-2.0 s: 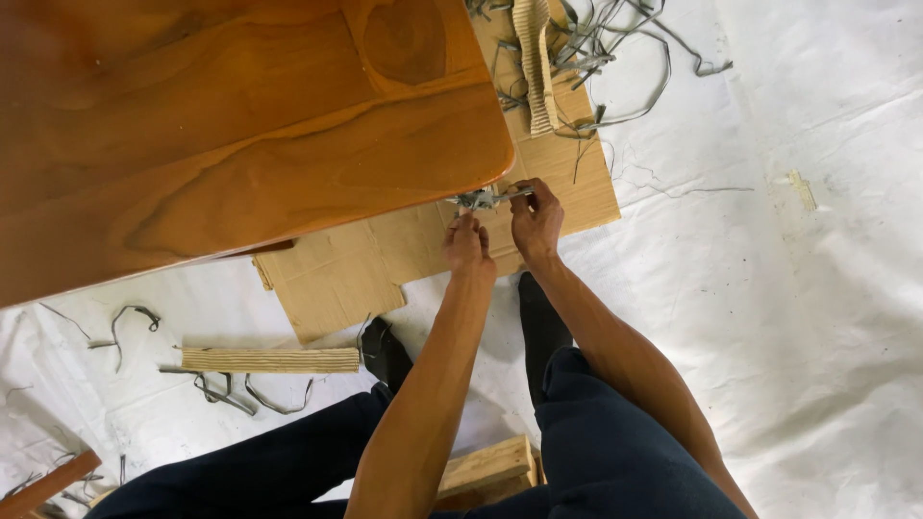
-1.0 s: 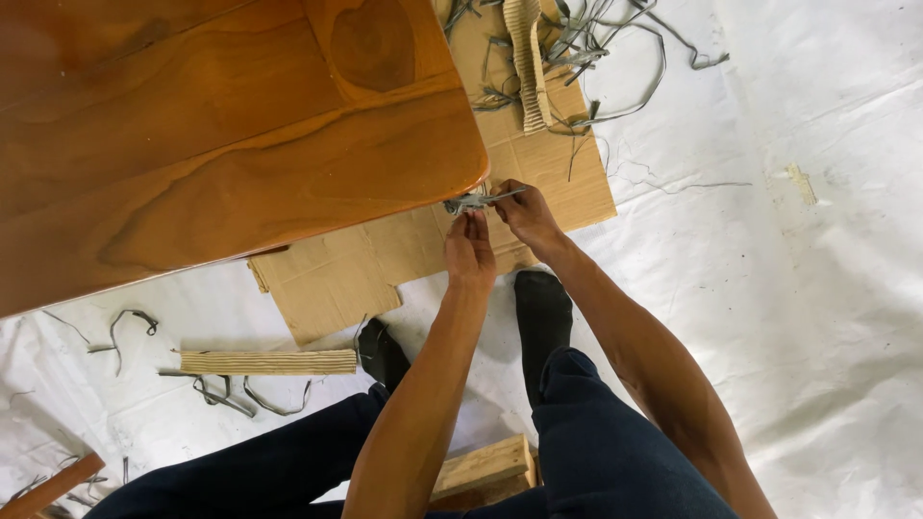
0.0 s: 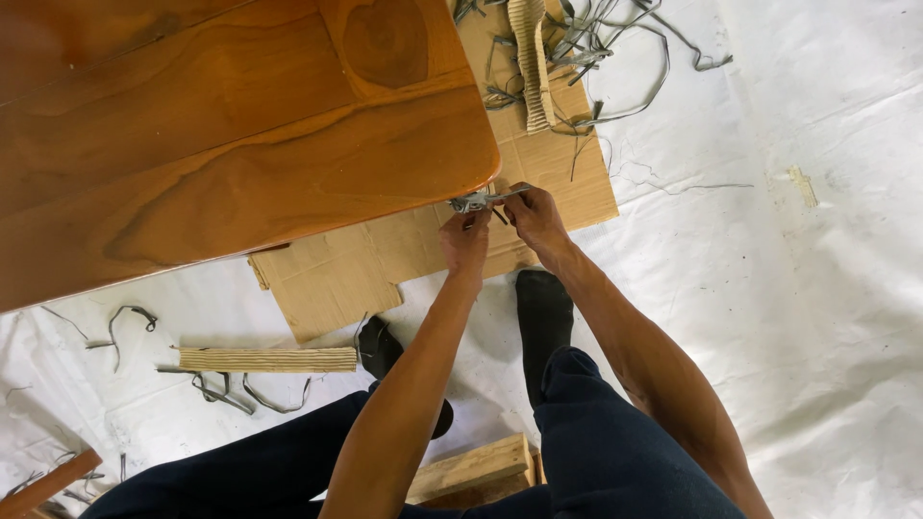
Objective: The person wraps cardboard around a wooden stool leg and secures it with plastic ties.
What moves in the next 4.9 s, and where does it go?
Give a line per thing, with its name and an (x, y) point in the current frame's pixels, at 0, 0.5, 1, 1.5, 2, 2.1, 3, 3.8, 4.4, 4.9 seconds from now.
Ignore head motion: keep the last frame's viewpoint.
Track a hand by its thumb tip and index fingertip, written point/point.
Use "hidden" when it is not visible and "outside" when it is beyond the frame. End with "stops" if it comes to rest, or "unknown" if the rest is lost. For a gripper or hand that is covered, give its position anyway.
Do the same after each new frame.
grey plastic tie: (570, 127) (570, 127) (570, 127) (570, 127) (570, 127) (570, 127) (570, 127) (596, 147) (492, 186) (481, 231)
left hand: (487, 206)/(486, 215) (484, 207)/(488, 210) (484, 207)/(484, 209) (478, 212)/(477, 217) (483, 216)/(477, 212) (481, 214)/(476, 212) (455, 272)/(451, 261) (413, 227)/(411, 219) (429, 230)/(421, 217) (455, 242)/(457, 244)
right hand: (505, 193)/(497, 207) (496, 217)/(483, 227) (490, 212)/(488, 219) (490, 205)/(486, 209) (493, 206)/(490, 212) (494, 205)/(491, 208) (569, 162)/(573, 153) (596, 162)/(592, 148) (496, 187)/(481, 186) (497, 231)/(498, 229)

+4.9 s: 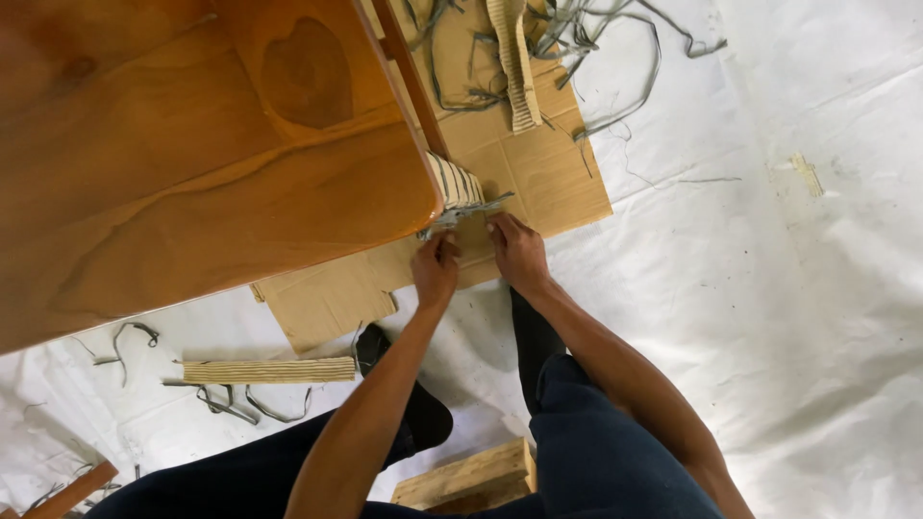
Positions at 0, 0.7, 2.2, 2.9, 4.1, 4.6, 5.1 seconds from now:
left hand: (451, 234)/(453, 236) (480, 224)/(485, 232) (464, 242)/(474, 243) (459, 232)/(465, 238) (469, 235)/(461, 231) (464, 232)/(459, 236) (474, 223)/(477, 226)
right hand: (491, 223)/(492, 221) (483, 248)/(479, 248) (478, 240)/(463, 226) (472, 232)/(465, 221) (473, 233)/(474, 222) (473, 231)/(469, 222) (480, 226)/(481, 215)

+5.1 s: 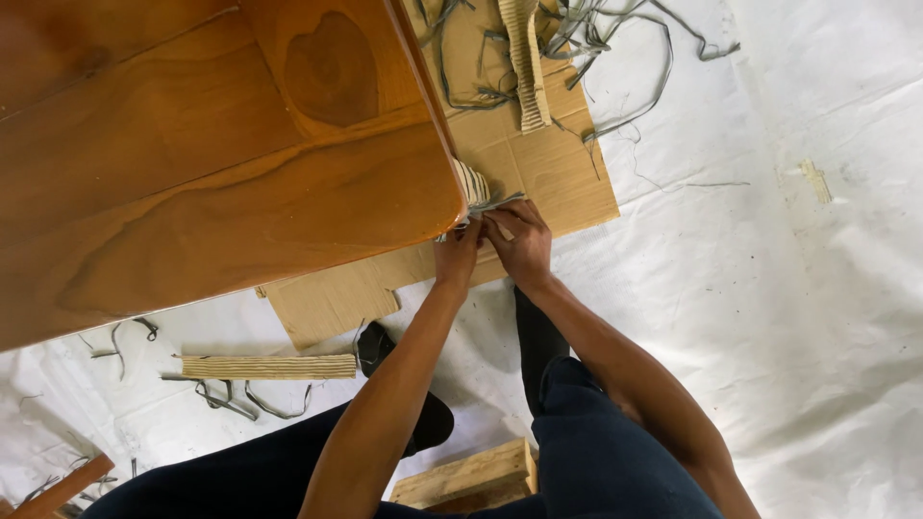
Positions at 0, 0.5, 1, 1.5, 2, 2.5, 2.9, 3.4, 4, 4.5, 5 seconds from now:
left hand: (477, 219)/(480, 222) (466, 232)/(461, 230) (456, 230)/(446, 219) (475, 236)/(474, 233) (482, 215)/(467, 213) (479, 217)/(466, 208) (479, 215)/(468, 205) (481, 216)/(473, 213) (476, 217)/(464, 215) stops
right hand: (483, 222)/(484, 211) (494, 220)/(496, 220) (494, 199)/(500, 196) (477, 214)/(475, 217) (485, 214)/(490, 217) (491, 217)/(492, 199) (489, 207)/(490, 203) (490, 205)/(496, 203) (488, 211)/(485, 219) stops

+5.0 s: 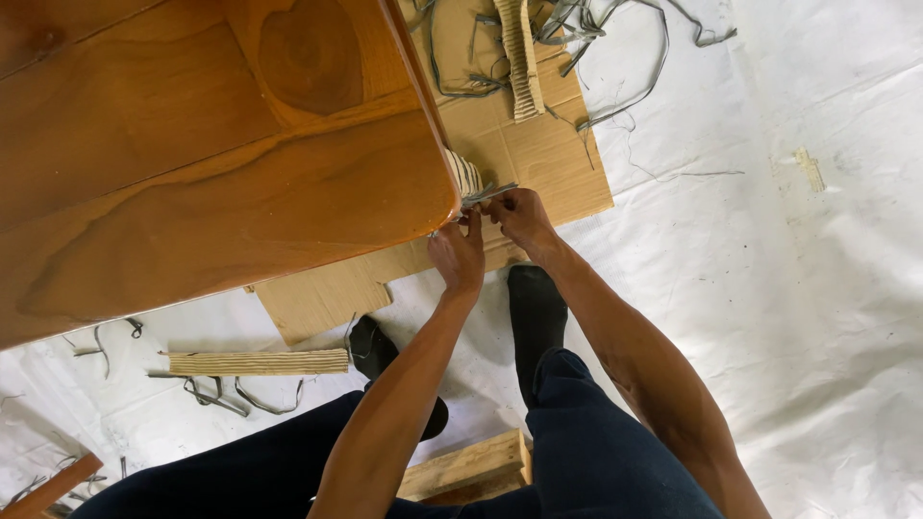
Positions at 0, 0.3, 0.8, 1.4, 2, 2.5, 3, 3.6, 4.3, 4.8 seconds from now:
grey plastic tie: (482, 212) (482, 209) (483, 211) (487, 208) (485, 209) (485, 209) (488, 211) (495, 207) (495, 224) (505, 193)
left hand: (477, 211)/(465, 212) (474, 210)/(465, 214) (479, 210)/(471, 218) (478, 209)/(469, 207) (480, 207)/(476, 205) (479, 209)/(478, 207) (479, 215)/(479, 213) (488, 218)/(489, 221) (483, 221)/(488, 227) (479, 218)/(472, 202)
right hand: (487, 201)/(483, 210) (486, 203)/(483, 211) (487, 205)/(484, 213) (489, 198)/(486, 202) (488, 203)/(495, 202) (492, 200)/(496, 206) (490, 200)/(500, 176) (503, 202)/(499, 193) (508, 223)/(507, 220) (520, 181)/(513, 173)

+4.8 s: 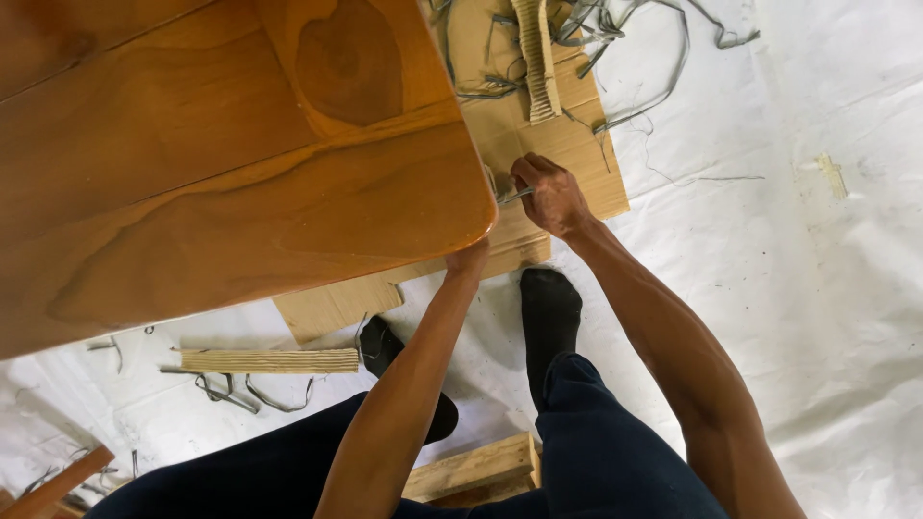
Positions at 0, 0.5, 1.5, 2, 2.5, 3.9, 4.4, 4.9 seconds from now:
grey plastic tie: (508, 195) (493, 201) (492, 211) (492, 217) (488, 221) (493, 215) stops
left hand: (481, 220)/(474, 204) (476, 219)/(466, 202) (479, 214)/(464, 207) (485, 205)/(483, 210) (489, 209)/(489, 214) (483, 211)/(472, 221) (488, 212)/(474, 218) (490, 215)/(486, 223)
right hand: (523, 183)/(516, 176) (498, 203)/(490, 171) (499, 200)/(504, 195) (499, 207)/(495, 217) (491, 216)/(487, 221) (498, 199)/(492, 213) (496, 200)/(491, 209) (500, 194)/(494, 204)

